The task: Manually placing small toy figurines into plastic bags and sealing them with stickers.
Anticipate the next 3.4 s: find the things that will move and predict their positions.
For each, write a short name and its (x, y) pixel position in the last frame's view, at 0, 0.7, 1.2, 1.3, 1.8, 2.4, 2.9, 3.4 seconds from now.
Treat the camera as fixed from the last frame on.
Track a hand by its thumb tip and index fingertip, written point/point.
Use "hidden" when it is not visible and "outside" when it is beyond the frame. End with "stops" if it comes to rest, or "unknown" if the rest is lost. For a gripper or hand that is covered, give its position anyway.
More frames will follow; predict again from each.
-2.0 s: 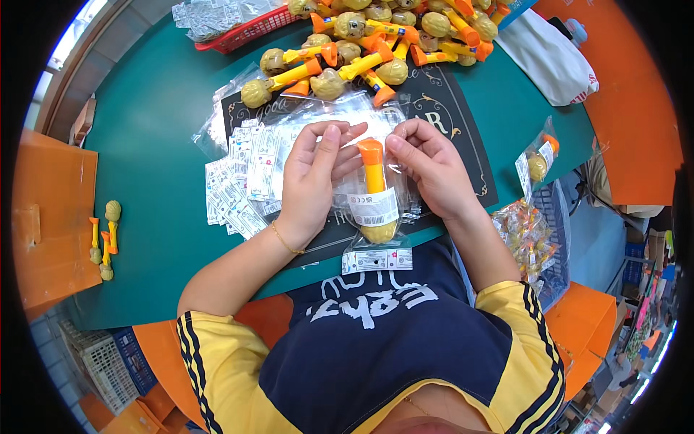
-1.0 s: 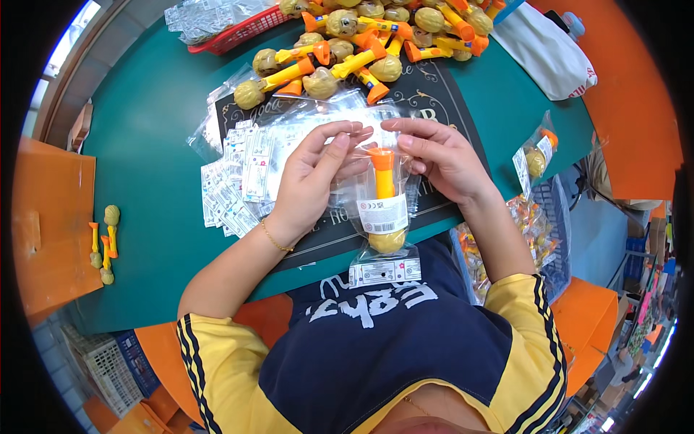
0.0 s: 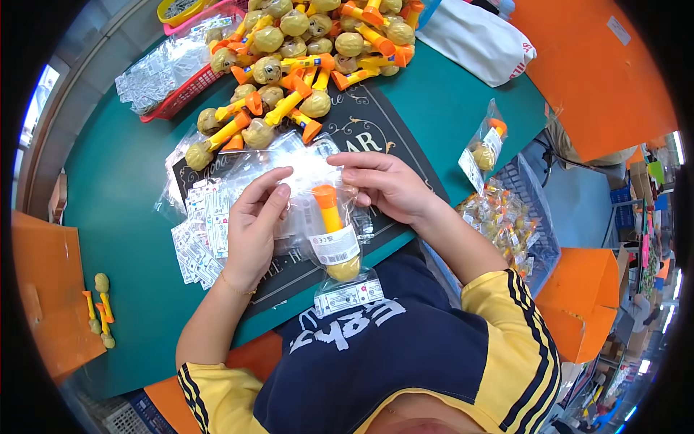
bagged yellow toy figurine: (336, 239) (338, 240) (330, 240) (330, 242) (336, 242) (329, 241) (334, 248) (436, 144)
left hand: (285, 190)/(289, 172) (284, 192)/(286, 189) (279, 194)/(272, 197) (279, 194)/(270, 197) (272, 199)/(294, 192) (287, 197)/(298, 204) (282, 200)/(306, 214) (329, 232)/(326, 208)
right hand: (348, 175)/(327, 163) (361, 175)/(356, 180) (367, 186)/(361, 198) (368, 188)/(361, 200) (372, 190)/(369, 205) (377, 170)/(369, 182) (348, 186)/(346, 205) (465, 101)/(460, 118)

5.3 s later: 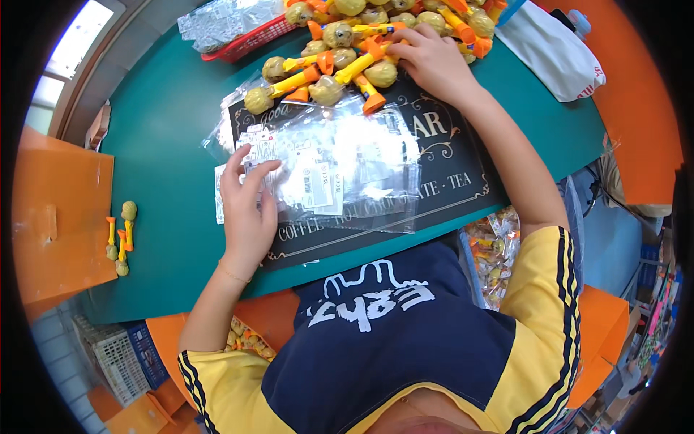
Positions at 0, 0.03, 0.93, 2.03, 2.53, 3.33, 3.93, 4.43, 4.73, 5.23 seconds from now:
yellow toy figurine with orange base: (387, 62) (387, 62) (412, 135) (405, 149) (416, 161) (381, 173) (360, 162) (348, 157) (340, 181) (347, 194)
clear plastic bag with labels: hidden hidden (329, 175) (329, 175) (329, 178) (322, 222) (336, 214) (344, 211) (344, 213) (343, 217)
left hand: (262, 189)/(273, 164) (262, 193)/(274, 169) (376, 193)/(369, 177) (373, 183)/(370, 173) (359, 175)/(359, 166) (345, 163)/(352, 158) (337, 142)/(339, 144) (329, 136)/(330, 136) (327, 140)/(328, 140) (323, 139)/(326, 138)
right hand: (404, 63)/(391, 48) (406, 64)/(393, 49) (435, 130)/(395, 138) (419, 154)/(393, 158) (436, 172)/(424, 158) (406, 182)/(403, 159) (387, 153)/(362, 106) (370, 122)/(360, 88) (359, 144)/(350, 115) (379, 154)/(369, 143)

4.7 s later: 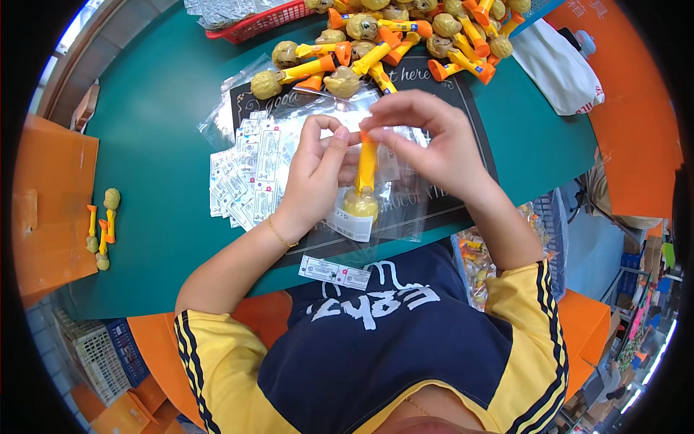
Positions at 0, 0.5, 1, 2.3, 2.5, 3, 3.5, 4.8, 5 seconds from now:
yellow toy figurine with orange base: (365, 177) (368, 191) (348, 213) (380, 216) (381, 212) (390, 214) (390, 215) (390, 190) (390, 192)
clear plastic bag with labels: (351, 209) (352, 214) (347, 221) (378, 219) (380, 215) (389, 218) (388, 220) (385, 195) (385, 199)
left hand: (343, 132)/(342, 132) (340, 130)/(341, 130) (336, 128)/(338, 126) (349, 136)/(357, 133) (341, 131)/(356, 130) (350, 138)/(366, 136) (351, 145)/(367, 135) (325, 125)/(346, 115) (325, 126)/(348, 117)
right hand: (382, 139)/(375, 108) (399, 152)/(388, 139) (379, 170)/(376, 161) (390, 168)/(388, 161) (387, 162)/(394, 152) (383, 136)/(376, 117) (372, 141)/(363, 128) (456, 251)/(458, 248) (469, 258)/(470, 259)

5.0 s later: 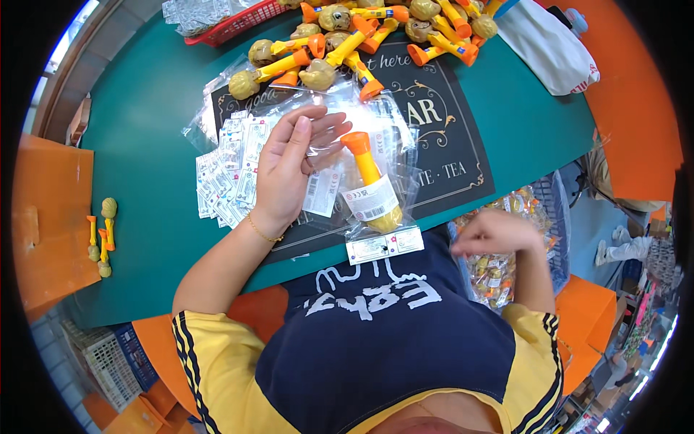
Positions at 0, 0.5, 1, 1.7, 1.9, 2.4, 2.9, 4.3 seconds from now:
yellow toy figurine with orange base: (372, 183) (367, 200) (373, 188) (364, 200) (363, 209) (371, 205) (370, 200) (363, 197)
clear plastic bag with labels: (370, 190) (367, 207) (371, 197) (360, 208) (360, 214) (369, 211) (368, 207) (359, 204)
left hand: (301, 120)/(325, 109) (318, 137)/(342, 124) (331, 138)/(343, 131) (329, 146)/(330, 133) (335, 143)/(343, 136) (323, 138)/(340, 132) (335, 146)/(344, 134) (317, 139)/(311, 146)
right hand: (464, 248)/(467, 249) (361, 166)/(365, 134) (383, 154)/(389, 145) (387, 144)/(394, 147) (382, 152)/(391, 152) (384, 142)/(386, 137) (390, 137)/(388, 132) (415, 149)/(397, 154)

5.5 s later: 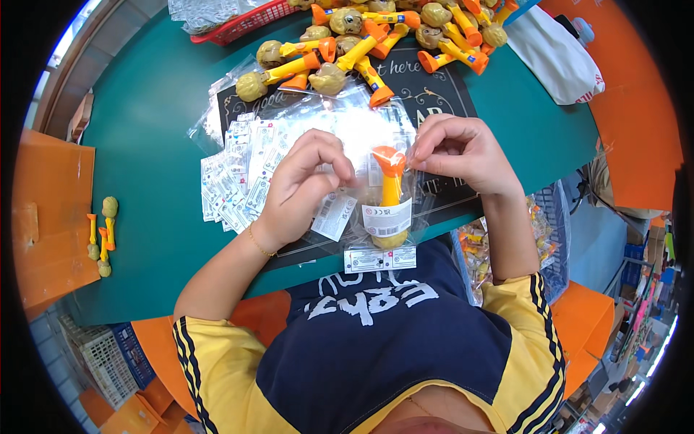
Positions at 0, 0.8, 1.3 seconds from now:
left hand: (329, 170)/(342, 170) (362, 154)/(359, 178) (343, 151)/(332, 200)
right hand: (422, 165)/(423, 157) (415, 176)/(415, 170) (426, 170)/(427, 159)

